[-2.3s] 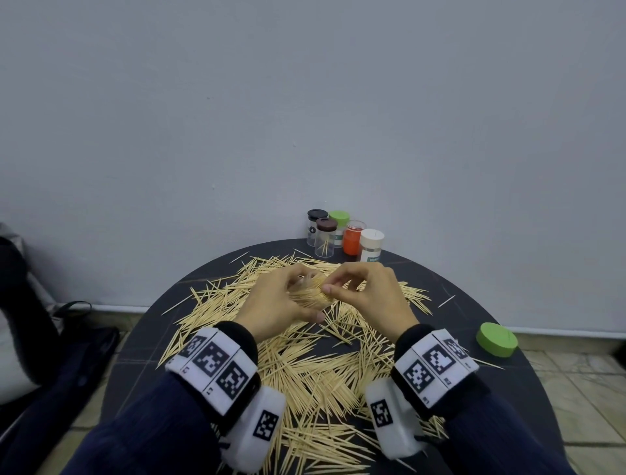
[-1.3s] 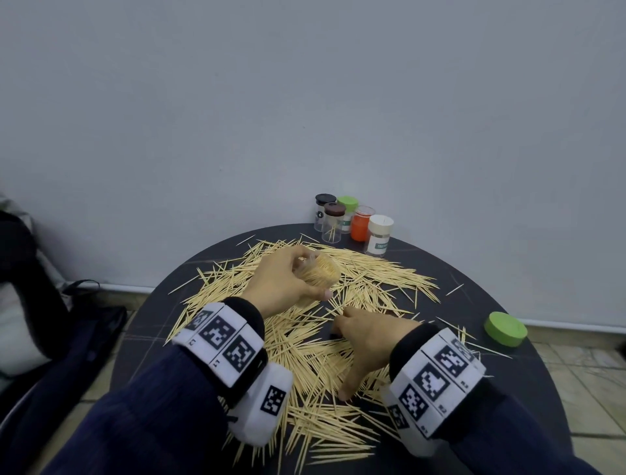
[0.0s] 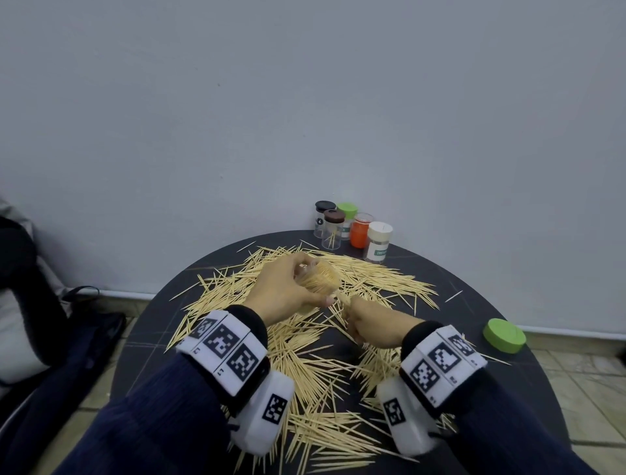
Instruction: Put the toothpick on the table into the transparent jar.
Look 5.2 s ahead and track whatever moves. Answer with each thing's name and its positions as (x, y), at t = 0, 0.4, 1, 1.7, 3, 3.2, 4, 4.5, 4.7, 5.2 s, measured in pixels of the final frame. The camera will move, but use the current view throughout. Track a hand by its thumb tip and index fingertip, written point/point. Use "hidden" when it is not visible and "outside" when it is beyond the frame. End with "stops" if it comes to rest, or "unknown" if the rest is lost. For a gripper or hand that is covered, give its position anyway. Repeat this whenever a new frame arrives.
transparent toothpick jar: (317, 281) (322, 289) (334, 298) (327, 289) (334, 291) (333, 293) (319, 278) (315, 274) (318, 275) (322, 281)
bunch of toothpicks: (341, 311) (379, 240) (359, 250) (348, 258) (344, 277) (342, 282) (323, 266) (322, 265) (325, 268) hidden
left hand: (337, 298)/(324, 258) (345, 309)/(327, 269) (346, 317)/(343, 265) (348, 306)/(339, 268) (354, 307)/(341, 274) (353, 310)/(341, 276) (341, 278)/(323, 253) (338, 278)/(321, 249) (340, 284)/(327, 252) (331, 307)/(337, 265)
right hand: (349, 317)/(339, 316) (370, 241)/(360, 234) (350, 245)/(342, 237) (336, 264)/(320, 260) (365, 233)/(343, 242) (358, 245)/(338, 241) (341, 254)/(319, 243) (343, 252)/(318, 244) (344, 251)/(317, 246) (325, 274)/(330, 253)

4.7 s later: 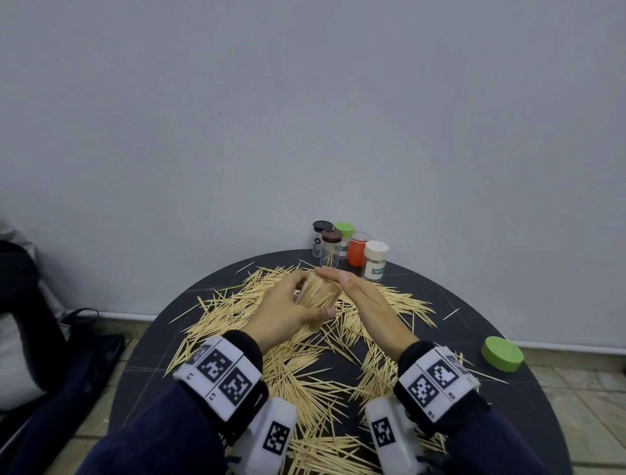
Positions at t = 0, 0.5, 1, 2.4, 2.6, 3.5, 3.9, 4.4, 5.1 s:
transparent toothpick jar: (315, 297) (319, 302) (313, 306) (317, 312) (319, 313) (325, 316) (323, 316) (319, 312) (331, 325)
bunch of toothpicks: hidden hidden hidden hidden hidden (356, 371) (354, 355) (362, 331) (375, 268)
left hand: (337, 305)/(324, 273) (328, 328)/(334, 286) (325, 328)/(331, 284) (317, 336)/(327, 292) (319, 337)/(329, 294) (325, 343)/(332, 297) (325, 341)/(331, 296) (336, 330)/(323, 289) (352, 336)/(331, 309)
right hand: (340, 273)/(314, 267) (322, 295)/(327, 274) (321, 300)/(313, 294) (353, 309)/(338, 299) (391, 370)/(355, 327) (356, 377)/(349, 362) (349, 360)/(343, 349) (348, 330)/(351, 337) (371, 254)/(361, 259)

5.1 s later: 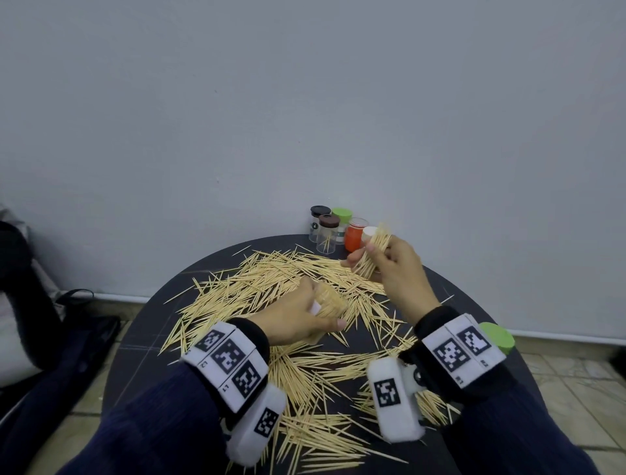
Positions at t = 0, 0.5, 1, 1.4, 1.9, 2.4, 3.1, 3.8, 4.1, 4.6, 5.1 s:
transparent toothpick jar: (326, 308) (326, 309) (328, 314) (327, 316) (317, 299) (326, 309) (314, 292) (308, 284) (316, 288) (323, 295) (312, 287)
bunch of toothpicks: (372, 252) (349, 266) (346, 269) (345, 269) (334, 269) (335, 284) (318, 276) hidden hidden hidden hidden
left hand: (346, 318)/(326, 292) (346, 314)/(327, 290) (345, 320)/(332, 289) (342, 324)/(331, 291) (342, 294)/(321, 280) (352, 310)/(335, 277) (337, 286)/(317, 276) (333, 282)/(312, 267) (331, 312)/(318, 270) (344, 311)/(327, 275) (334, 292)/(312, 265)
right hand: (368, 237)/(358, 242) (343, 256)/(332, 259) (348, 255)/(333, 260) (344, 248)/(322, 255) (319, 266)/(312, 273) (345, 259)/(334, 269) (333, 258)/(309, 258) (320, 267)/(304, 254) (321, 273)/(321, 248) (346, 255)/(329, 254) (366, 374)/(345, 344)

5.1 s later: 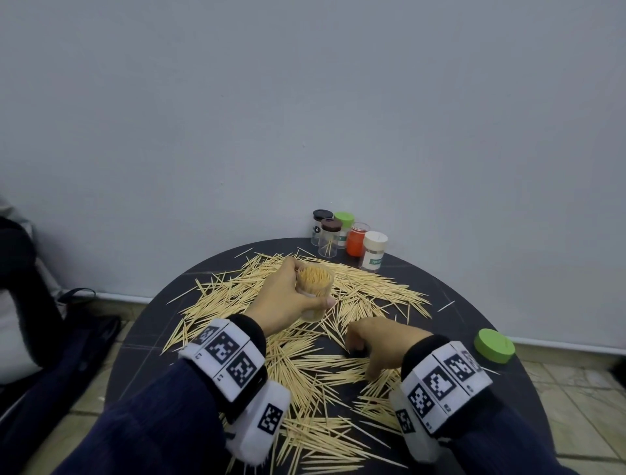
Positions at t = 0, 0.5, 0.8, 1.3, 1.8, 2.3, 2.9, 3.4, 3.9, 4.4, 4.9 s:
transparent toothpick jar: (314, 290) (317, 292) (318, 293) (312, 292) (325, 316) (327, 324) (331, 329) (332, 323) (326, 321) (324, 317) (324, 324)
small bunch of toothpicks: hidden (351, 361) (354, 325) (363, 266) (340, 269) (335, 299) (340, 302) (338, 288) (334, 290) (327, 292) (326, 297)
left hand: (336, 296)/(315, 268) (335, 311)/(319, 273) (330, 316)/(320, 273) (327, 315)/(310, 276) (344, 338)/(333, 272) (344, 345)/(331, 298) (344, 352)/(340, 298) (345, 341)/(335, 299) (342, 334)/(327, 295) (338, 332)/(325, 290) (336, 339)/(331, 298)
right hand: (366, 378)/(346, 348) (350, 363)/(346, 354) (347, 332)/(338, 316) (357, 263)/(355, 259) (332, 271)/(323, 270) (342, 262)/(328, 284) (339, 273)/(320, 290) (347, 258)/(331, 271) (336, 274)/(325, 276) (338, 284)/(324, 283) (329, 286)/(320, 288)

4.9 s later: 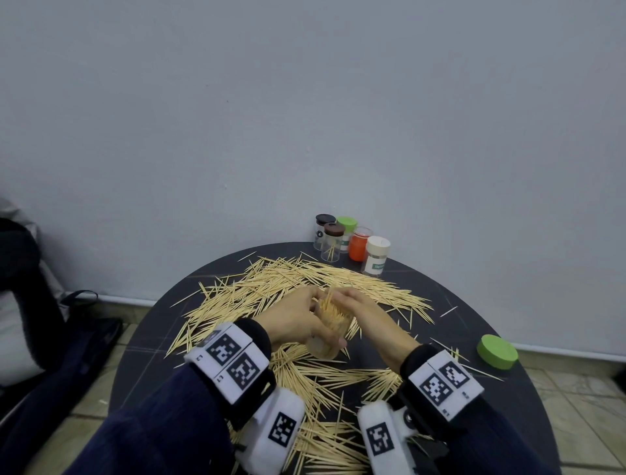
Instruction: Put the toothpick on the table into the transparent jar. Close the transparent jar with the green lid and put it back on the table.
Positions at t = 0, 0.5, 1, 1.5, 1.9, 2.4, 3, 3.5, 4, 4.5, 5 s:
transparent toothpick jar: (328, 328) (331, 337) (351, 315) (438, 310) (451, 311) (442, 303) (436, 304) (428, 299) (431, 299) (419, 278) (418, 279)
green lid: (497, 352) (497, 352) (497, 352) (494, 351) (506, 306) (470, 287) (458, 284) (450, 287) (453, 286) (428, 261) (421, 261)
left hand: (339, 343)/(334, 303) (342, 353)/(342, 307) (366, 334)/(354, 290) (451, 332)/(438, 290) (468, 327)/(450, 292) (460, 315)/(449, 291) (450, 312)/(443, 289) (444, 307)/(430, 288) (442, 304)/(427, 286) (432, 282)/(411, 254) (429, 278)/(404, 260)
right hand: (333, 290)/(323, 293) (326, 300)/(322, 302) (389, 299)/(388, 291) (485, 365)/(468, 321) (488, 300)/(481, 289) (461, 280)/(442, 264) (444, 282)/(433, 263) (425, 286)/(428, 269) (430, 281)/(430, 266) (445, 300)/(446, 285) (441, 309)/(435, 294)

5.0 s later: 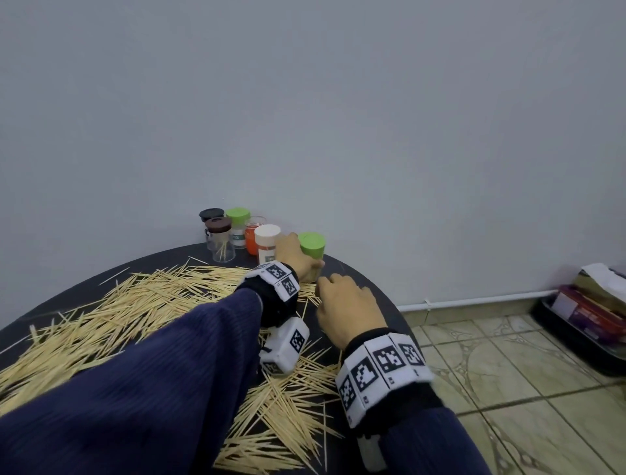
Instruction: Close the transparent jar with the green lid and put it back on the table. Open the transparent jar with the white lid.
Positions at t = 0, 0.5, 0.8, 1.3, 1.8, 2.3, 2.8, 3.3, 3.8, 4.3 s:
transparent jar with white and teal label: (267, 253) (267, 253) (267, 253) (273, 257) (268, 261) (228, 266) (192, 318) (210, 319) (220, 331) (217, 335)
white lid: (267, 234) (267, 234) (267, 234) (275, 234) (269, 239) (236, 235) (214, 300) (237, 299) (248, 300) (247, 309)
left hand: (325, 261)/(301, 245) (318, 268)/(303, 241) (282, 233)/(284, 215) (277, 248)/(286, 228) (275, 254)/(265, 229) (248, 258)/(248, 214) (228, 324)/(219, 281) (247, 327)/(242, 275) (253, 332)/(255, 277) (256, 341)/(253, 293)
right hand: (323, 298)/(320, 280) (328, 300)/(327, 287) (320, 301)/(319, 288) (317, 301)/(316, 288) (312, 304)/(310, 292) (295, 302)/(292, 291) (219, 292)/(232, 288) (224, 306)/(242, 280) (240, 317)/(247, 278) (232, 328)/(245, 281)

